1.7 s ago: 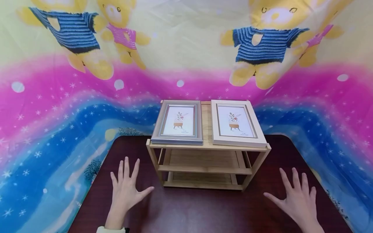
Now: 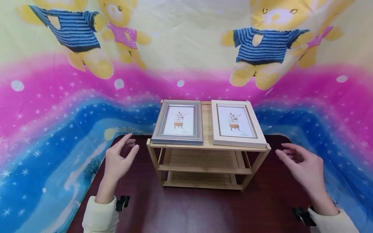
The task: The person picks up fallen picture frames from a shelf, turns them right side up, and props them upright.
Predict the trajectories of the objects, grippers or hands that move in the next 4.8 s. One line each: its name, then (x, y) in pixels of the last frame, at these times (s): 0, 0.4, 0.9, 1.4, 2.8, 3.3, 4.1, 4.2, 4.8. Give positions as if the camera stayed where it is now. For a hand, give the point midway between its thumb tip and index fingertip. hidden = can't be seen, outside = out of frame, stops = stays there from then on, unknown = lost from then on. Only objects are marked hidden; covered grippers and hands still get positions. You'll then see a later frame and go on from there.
silver-gray picture frame: (179, 121) (179, 121) (179, 121) (179, 121) (179, 121) (179, 118) (179, 111) (179, 111) (180, 107)
left hand: (137, 140) (142, 126) (151, 115) (157, 108) (164, 111) (162, 107) (160, 100) (160, 99) (159, 95)
right hand: (281, 149) (267, 128) (238, 116) (215, 109) (202, 122) (200, 113) (201, 107) (202, 105) (204, 102)

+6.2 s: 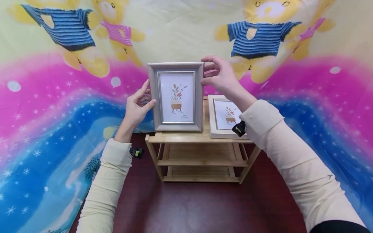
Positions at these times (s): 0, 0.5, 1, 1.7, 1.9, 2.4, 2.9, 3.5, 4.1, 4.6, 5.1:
left hand: (153, 89) (153, 87) (154, 93) (157, 97) (157, 98) (159, 101) (161, 108) (169, 111) (176, 110) stops
right hand: (203, 70) (203, 67) (202, 65) (201, 64) (194, 67) (184, 73) (183, 72) (178, 78) stops

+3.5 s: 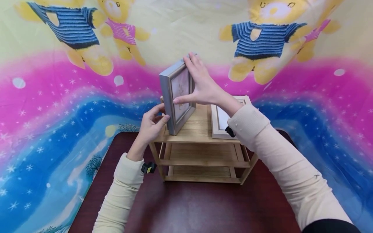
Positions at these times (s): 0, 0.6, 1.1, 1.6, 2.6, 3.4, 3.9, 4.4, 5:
left hand: (171, 110) (179, 110) (182, 110) (180, 108) (170, 108) (169, 107) (167, 107) (169, 108) (178, 108)
right hand: (182, 78) (178, 76) (179, 76) (181, 75) (172, 78) (169, 82) (171, 81) (171, 79) (179, 67)

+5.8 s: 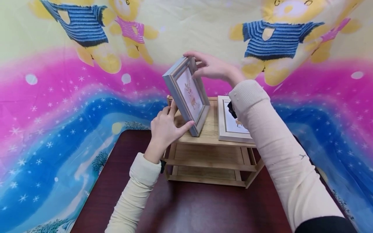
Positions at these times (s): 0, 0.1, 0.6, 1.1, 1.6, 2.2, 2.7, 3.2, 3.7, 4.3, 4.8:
silver-gray picture frame: (189, 95) (188, 95) (189, 96) (189, 95) (189, 95) (188, 97) (188, 97) (187, 98) (187, 100) (186, 102) (186, 102)
left hand: (187, 108) (187, 108) (183, 111) (179, 109) (175, 104) (169, 102) (167, 100) (165, 100) (164, 101) (163, 104) (159, 104)
right hand: (190, 64) (190, 63) (195, 64) (199, 65) (207, 57) (210, 61) (212, 65) (213, 68) (216, 73) (214, 75) (221, 74)

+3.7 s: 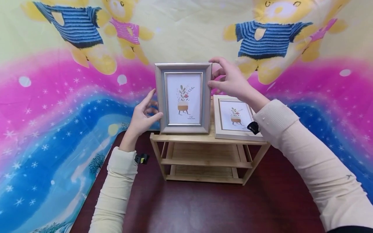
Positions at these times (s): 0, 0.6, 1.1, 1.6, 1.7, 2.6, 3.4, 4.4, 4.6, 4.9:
cream picture frame: (237, 116) (237, 116) (237, 116) (237, 116) (237, 116) (237, 116) (238, 115) (241, 111) (241, 109) (242, 108)
left hand: (161, 101) (159, 104) (155, 104) (163, 116) (167, 118) (229, 132) (236, 124) stops
right hand: (210, 72) (209, 74) (215, 73) (238, 102) (241, 105) (264, 108) (255, 103) (261, 96) (262, 94) (265, 90)

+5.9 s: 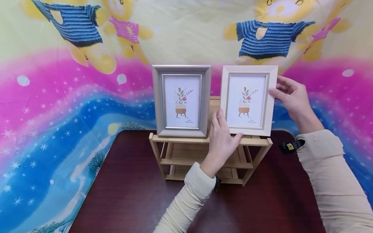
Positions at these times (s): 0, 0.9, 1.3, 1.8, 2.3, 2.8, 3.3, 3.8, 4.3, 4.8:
left hand: (234, 120) (231, 118) (231, 112) (229, 109) (232, 113) (237, 116) (233, 116) (236, 111) (239, 110) (243, 112)
right hand: (274, 81) (276, 78) (277, 78) (275, 76) (270, 74) (265, 73) (268, 65) (269, 67) (265, 66) (261, 62)

